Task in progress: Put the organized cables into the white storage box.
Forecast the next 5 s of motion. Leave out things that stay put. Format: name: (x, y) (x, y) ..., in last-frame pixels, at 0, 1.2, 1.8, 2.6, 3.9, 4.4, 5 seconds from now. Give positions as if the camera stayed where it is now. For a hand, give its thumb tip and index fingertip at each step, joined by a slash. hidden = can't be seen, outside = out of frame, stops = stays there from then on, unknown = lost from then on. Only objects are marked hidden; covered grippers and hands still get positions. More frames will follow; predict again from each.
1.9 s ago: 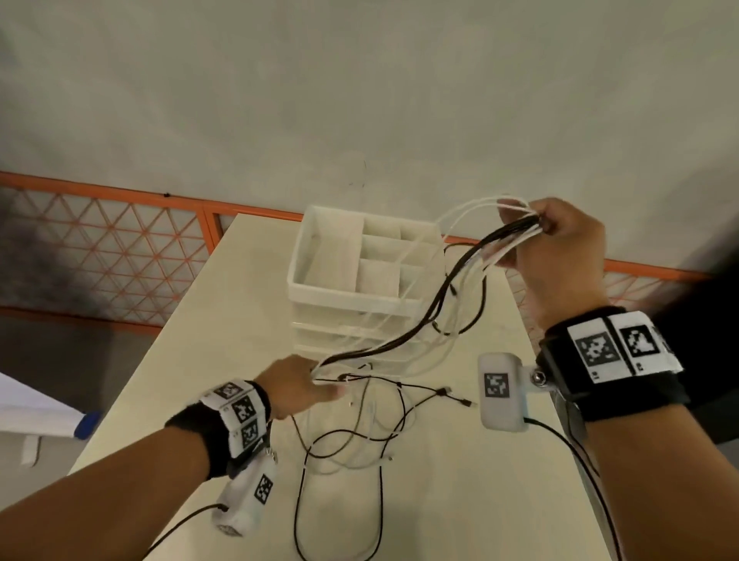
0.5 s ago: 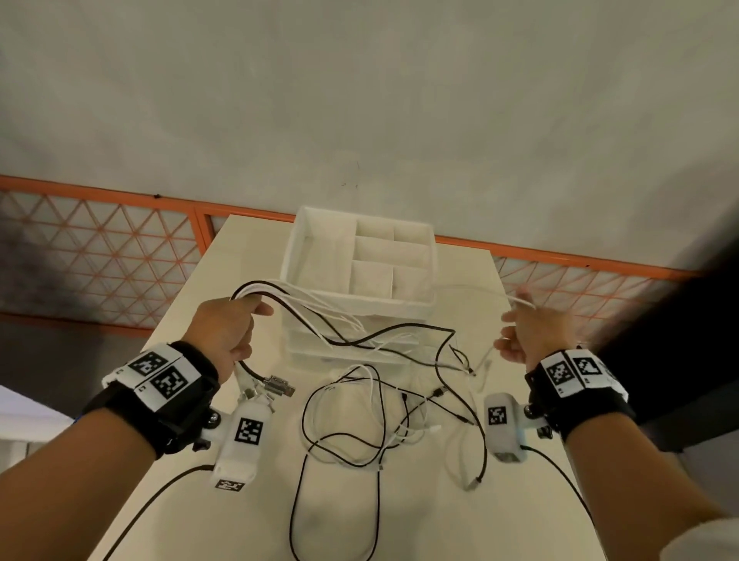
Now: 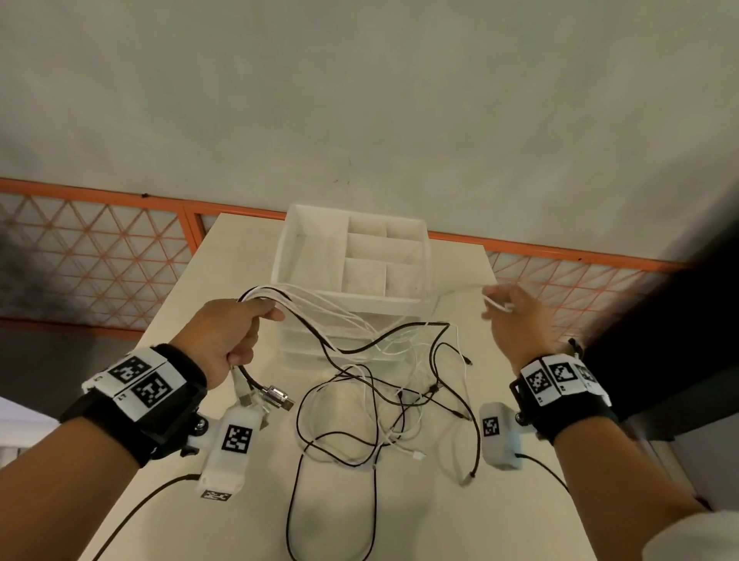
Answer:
bundle of black and white cables: (360, 341) (367, 290) (388, 317) (369, 348) (336, 346) (353, 353) (366, 364)
left hand: (268, 304)/(280, 318) (257, 232)/(266, 262) (285, 333)/(274, 370) (291, 349)/(278, 366) (299, 312)/(299, 334) (291, 310)/(287, 331) (297, 308)/(280, 334)
right hand: (487, 296)/(479, 293) (483, 303)/(482, 330) (478, 243)/(496, 237) (455, 347)/(483, 296) (336, 292)/(322, 289) (460, 245)/(458, 278) (491, 265)/(479, 266)

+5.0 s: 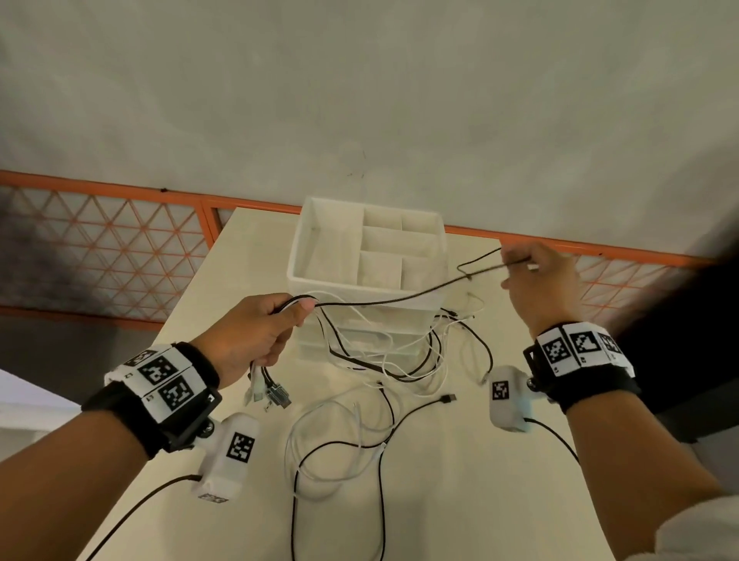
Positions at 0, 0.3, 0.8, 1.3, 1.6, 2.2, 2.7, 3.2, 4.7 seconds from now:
bundle of black and white cables: (381, 356) (384, 356) (398, 354) (446, 370) (411, 377) (408, 378) (395, 372) (375, 347) (368, 365)
black cable: (341, 480) (341, 480) (341, 480) (341, 480) (341, 480) (364, 509) (376, 485) (382, 444) (420, 259)
left hand: (313, 300)/(296, 325) (324, 288)/(334, 328) (316, 384)/(296, 404) (344, 391)/(337, 410) (317, 393)/(327, 407) (342, 370)/(312, 383) (326, 344)/(329, 357) (340, 307)/(343, 323) (290, 289)/(290, 311)
right hand: (509, 259)/(497, 259) (421, 335)/(425, 281) (477, 331)/(471, 321) (363, 393)/(360, 387) (397, 416)/(401, 407) (405, 466)/(416, 473) (443, 383)/(443, 383) (385, 321)/(377, 323) (503, 279)/(492, 299)

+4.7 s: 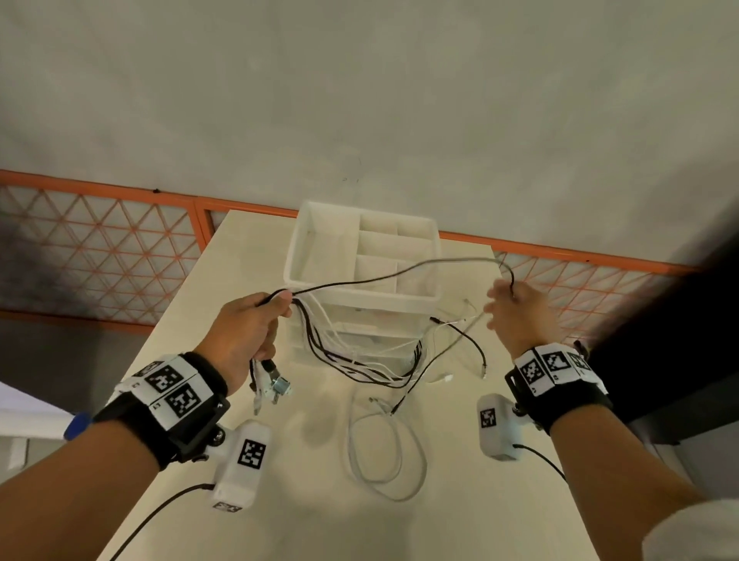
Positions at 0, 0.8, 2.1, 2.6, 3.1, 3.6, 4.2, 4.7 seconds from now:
bundle of black and white cables: (364, 368) (369, 366) (378, 367) (350, 354) (423, 350) (376, 365) (358, 366) (356, 378)
black cable: (421, 264) (429, 250) hidden hidden hidden hidden hidden hidden
white cable: (387, 449) (387, 449) (445, 413) (368, 453) (358, 445) (422, 393) (455, 356) (544, 320)
left hand: (288, 292)/(288, 313) (292, 298)/(295, 319) (308, 302)/(305, 323) (320, 316)/(327, 329) (340, 331)/(334, 351) (347, 317)/(326, 313) (280, 301)/(275, 320) (278, 320)/(273, 341)
right hand: (496, 284)/(485, 304) (536, 216)/(508, 224) (420, 452)/(422, 457) (351, 394)/(339, 398) (340, 372)/(347, 360) (433, 366)/(440, 382) (465, 321)/(474, 311) (493, 327)/(499, 293)

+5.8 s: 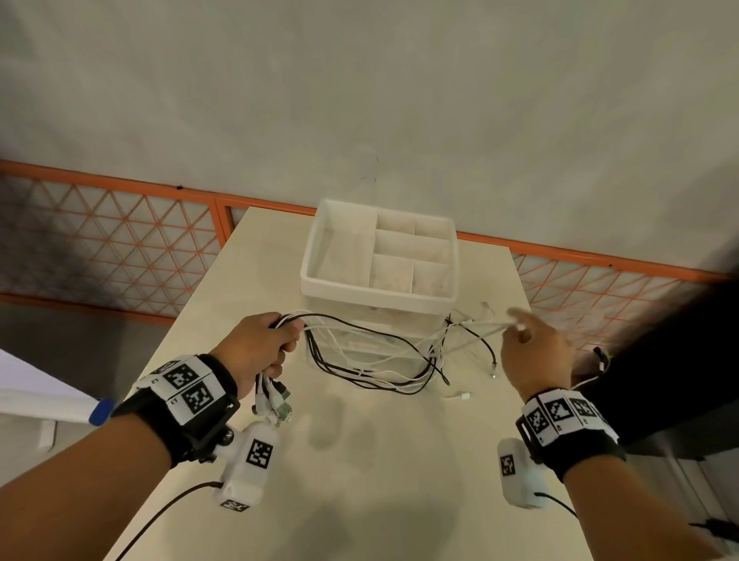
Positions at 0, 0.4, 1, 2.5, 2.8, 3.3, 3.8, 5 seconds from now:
bundle of black and white cables: (375, 372) (378, 373) (398, 387) (410, 403) (407, 413) (400, 404) (401, 407) (403, 326)
left hand: (301, 324)/(298, 338) (346, 327)/(337, 344) (365, 336)/(376, 352) (362, 286)/(376, 311) (369, 308)/(370, 323) (361, 291)/(359, 318) (362, 295)/(376, 320) (390, 250)/(357, 290)
right hand: (514, 331)/(510, 307) (417, 331)/(420, 295) (361, 345)/(354, 325) (376, 326)/(387, 338) (359, 332)/(376, 324) (368, 327)/(370, 328) (369, 323)/(369, 328) (410, 370)/(427, 381)

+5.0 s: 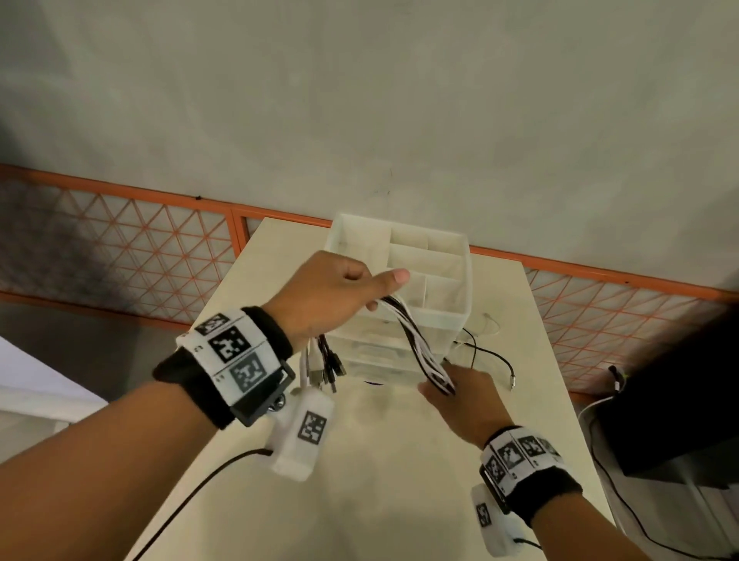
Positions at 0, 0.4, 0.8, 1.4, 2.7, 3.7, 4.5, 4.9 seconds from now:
bundle of black and white cables: (416, 341) (393, 354) (380, 374) (375, 369) (367, 364) (373, 347) (401, 347) (381, 351)
left hand: (405, 266)/(371, 305) (350, 278)/(327, 316) (325, 266)/(298, 310) (313, 263)/(303, 300) (333, 292)/(325, 320) (344, 273)/(345, 297) (363, 289)/(325, 313) (312, 276)/(287, 302)
right hand: (421, 385)/(438, 396) (445, 386)/(456, 377) (452, 404)/(458, 404) (499, 377)/(501, 398) (395, 377)/(400, 349) (367, 395)/(396, 399) (464, 357)/(456, 365) (444, 378)/(464, 402)

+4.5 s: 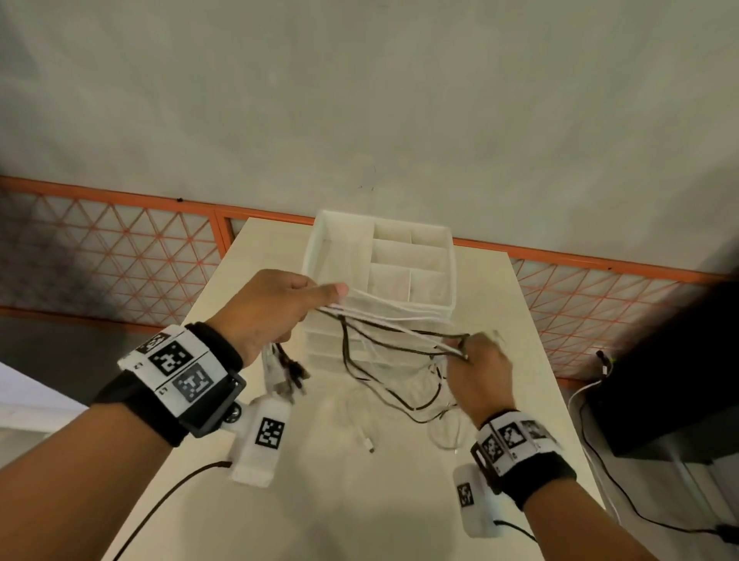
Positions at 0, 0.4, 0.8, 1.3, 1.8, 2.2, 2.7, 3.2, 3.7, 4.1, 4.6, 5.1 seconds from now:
bundle of black and white cables: (387, 341) (367, 347) (358, 329) (370, 303) (380, 318) (380, 361) (386, 326) (368, 325) (364, 321) (353, 337) (361, 323) (347, 290)
left hand: (345, 285)/(307, 310) (294, 275)/(269, 302) (308, 251)/(294, 282) (349, 248)/(330, 291) (293, 327)/(304, 369) (421, 294)/(415, 312) (351, 286)/(349, 314) (320, 268)/(292, 290) (329, 262)/(302, 294) (309, 285)/(283, 318) (356, 271)/(347, 297) (298, 215)/(307, 242)
right hand: (451, 348)/(442, 356) (431, 370)/(452, 393) (390, 385)/(413, 353) (370, 328)/(371, 333) (449, 307)/(457, 296) (400, 308)/(422, 303) (444, 302)/(445, 310) (484, 337)/(473, 355) (452, 356)/(486, 342) (483, 365)/(551, 331) (399, 312)/(407, 318) (441, 377)/(449, 403)

